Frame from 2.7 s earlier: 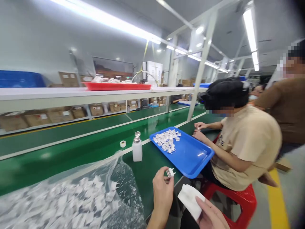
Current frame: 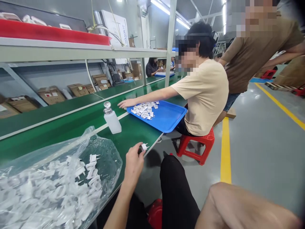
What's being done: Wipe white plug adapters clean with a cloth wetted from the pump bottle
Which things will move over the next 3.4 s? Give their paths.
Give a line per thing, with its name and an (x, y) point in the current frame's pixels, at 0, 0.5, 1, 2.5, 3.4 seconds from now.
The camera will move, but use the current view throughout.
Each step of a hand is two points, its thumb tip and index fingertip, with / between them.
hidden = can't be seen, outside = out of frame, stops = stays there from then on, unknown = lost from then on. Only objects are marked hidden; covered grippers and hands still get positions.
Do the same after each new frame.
white plug adapter: (144, 147) (142, 149) (140, 154) (131, 157) (123, 160)
white wiping cloth: hidden (155, 140) (145, 152) (137, 154) (143, 148)
left hand: (142, 151)/(143, 144) (140, 152)/(141, 147) (139, 157)/(143, 151) (132, 160)/(128, 155) (118, 162)/(129, 160)
right hand: (232, 176)/(214, 178) (156, 140)/(153, 138) (144, 156)/(144, 151) (134, 153)/(131, 158) (143, 154)/(143, 146)

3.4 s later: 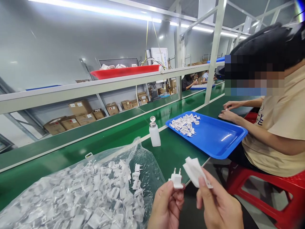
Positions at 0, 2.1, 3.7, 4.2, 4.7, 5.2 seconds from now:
white plug adapter: (176, 181) hidden (183, 186) (176, 181) (174, 180) (172, 177)
white wiping cloth: (196, 172) (192, 184) (199, 182) (198, 166) (179, 175) (172, 172)
right hand: (199, 181)/(194, 168) (195, 181)/(185, 175) (206, 193)/(194, 175) (200, 168)/(195, 161) (181, 176)/(174, 176) (178, 173)/(173, 178)

